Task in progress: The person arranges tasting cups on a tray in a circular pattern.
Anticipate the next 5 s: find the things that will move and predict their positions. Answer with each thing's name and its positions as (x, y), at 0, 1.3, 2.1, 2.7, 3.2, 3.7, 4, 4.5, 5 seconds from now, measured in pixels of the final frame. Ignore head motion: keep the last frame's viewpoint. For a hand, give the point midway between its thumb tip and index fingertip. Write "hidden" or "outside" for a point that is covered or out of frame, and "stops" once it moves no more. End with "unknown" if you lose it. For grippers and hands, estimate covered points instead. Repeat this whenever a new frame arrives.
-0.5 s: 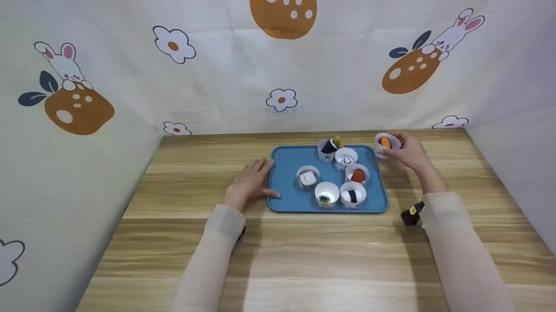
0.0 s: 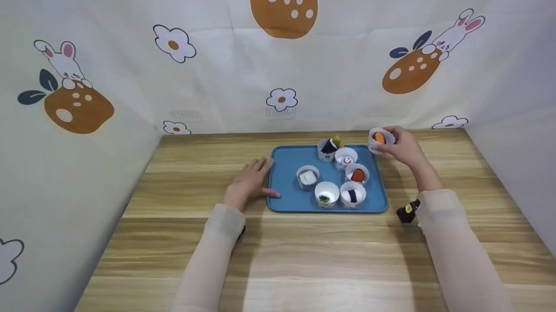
white paper cup with orange sushi: (380, 140) (337, 135) (312, 147) (308, 153) (308, 154) (308, 156) stops
right hand: (375, 140) (332, 134) (305, 147) (301, 152) (301, 155) (302, 159) (302, 161) (304, 164) (306, 158)

